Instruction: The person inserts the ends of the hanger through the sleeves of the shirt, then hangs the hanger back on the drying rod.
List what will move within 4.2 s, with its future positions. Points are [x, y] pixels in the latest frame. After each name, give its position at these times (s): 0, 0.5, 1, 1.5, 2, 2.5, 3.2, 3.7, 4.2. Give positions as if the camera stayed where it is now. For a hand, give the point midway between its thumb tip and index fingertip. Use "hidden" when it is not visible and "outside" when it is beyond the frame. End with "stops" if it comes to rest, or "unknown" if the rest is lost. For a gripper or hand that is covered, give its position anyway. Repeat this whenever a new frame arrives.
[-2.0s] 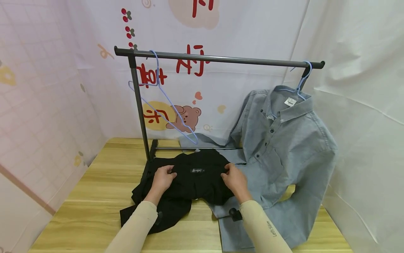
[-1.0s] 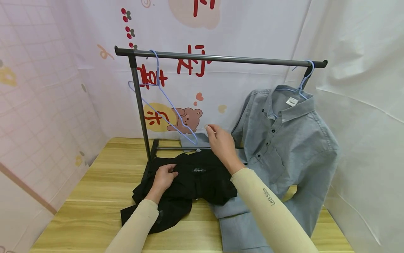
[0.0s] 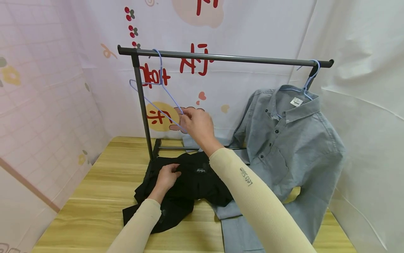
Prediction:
light blue wire hanger: [162, 86] [165, 86] [178, 75] [199, 89] [220, 118] [233, 142] [230, 150] [211, 150] [203, 150]
left hand: [180, 169] [179, 169] [180, 169] [179, 169] [179, 169] [179, 166] [182, 163] [185, 164] [189, 157]
right hand: [181, 113] [186, 109] [199, 104] [220, 119] [241, 145] [260, 163] [260, 164] [242, 160] [233, 161]

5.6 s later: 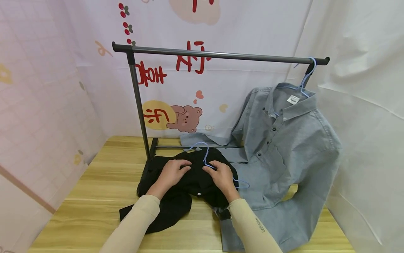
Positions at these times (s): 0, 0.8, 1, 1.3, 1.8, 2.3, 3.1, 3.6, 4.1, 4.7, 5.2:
black button-up shirt: [189, 181] [186, 177] [186, 176] [184, 174] [184, 172] [185, 172] [184, 172] [185, 171] [190, 178] [186, 173] [185, 174]
light blue wire hanger: [206, 164] [217, 160] [219, 159] [219, 159] [225, 158] [225, 158] [226, 158] [221, 159] [216, 161] stops
left hand: [191, 167] [155, 160] [153, 159] [147, 156] [145, 163] [136, 178] [87, 176] [126, 153] [198, 156] [167, 154] [166, 161]
right hand: [205, 168] [215, 164] [218, 164] [219, 163] [223, 162] [223, 163] [224, 163] [220, 164] [215, 166] [219, 163] [216, 162]

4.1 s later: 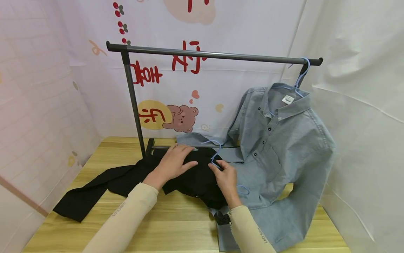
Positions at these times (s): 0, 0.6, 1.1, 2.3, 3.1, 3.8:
light blue wire hanger: [212, 161] [216, 159] [214, 158] [190, 151] [178, 146] [173, 150]
left hand: [194, 156] [163, 155] [162, 161] [184, 154] [174, 151] [171, 156]
right hand: [211, 166] [215, 163] [212, 162] [221, 163] [222, 171] [233, 161]

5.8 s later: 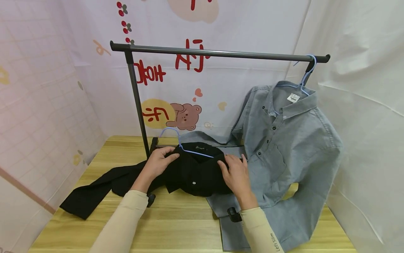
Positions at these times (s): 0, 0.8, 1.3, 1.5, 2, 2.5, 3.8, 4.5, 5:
black button-up shirt: [188, 172] [187, 170] [187, 170] [185, 172] [188, 175] [187, 168] [186, 160] [186, 164] [185, 174]
light blue wire hanger: [182, 148] [209, 144] [208, 147] [202, 151] [200, 155] [179, 139] [155, 125] [168, 132] [187, 150]
left hand: [179, 154] [153, 156] [136, 152] [160, 151] [176, 161] [158, 150] [136, 143] [147, 144] [164, 154]
right hand: [221, 159] [230, 155] [228, 159] [223, 162] [221, 165] [233, 163] [257, 160] [255, 159] [223, 160]

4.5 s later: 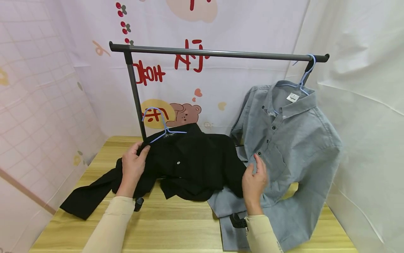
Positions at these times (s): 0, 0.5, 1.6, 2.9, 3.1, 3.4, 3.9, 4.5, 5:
black button-up shirt: [186, 164] [185, 174] [185, 177] [202, 161] [204, 161] [207, 159] [209, 155] [209, 157] [207, 158]
light blue wire hanger: [167, 132] [186, 150] [200, 156] [240, 136] [243, 138] [247, 139] [253, 137] stops
left hand: [147, 145] [164, 154] [159, 159] [100, 178] [94, 179] [90, 179] [93, 153] [179, 176] [159, 166]
right hand: [255, 159] [223, 159] [226, 180] [252, 166] [254, 167] [256, 169] stops

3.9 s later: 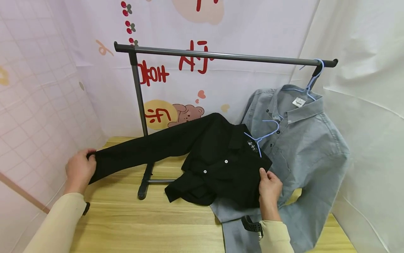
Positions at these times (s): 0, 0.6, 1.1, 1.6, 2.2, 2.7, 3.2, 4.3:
black button-up shirt: [213, 159] [212, 160] [210, 161] [207, 166] [202, 171] stops
left hand: [94, 154] [182, 178] [161, 169] [116, 171] [148, 171] [152, 170] [183, 213] [168, 156]

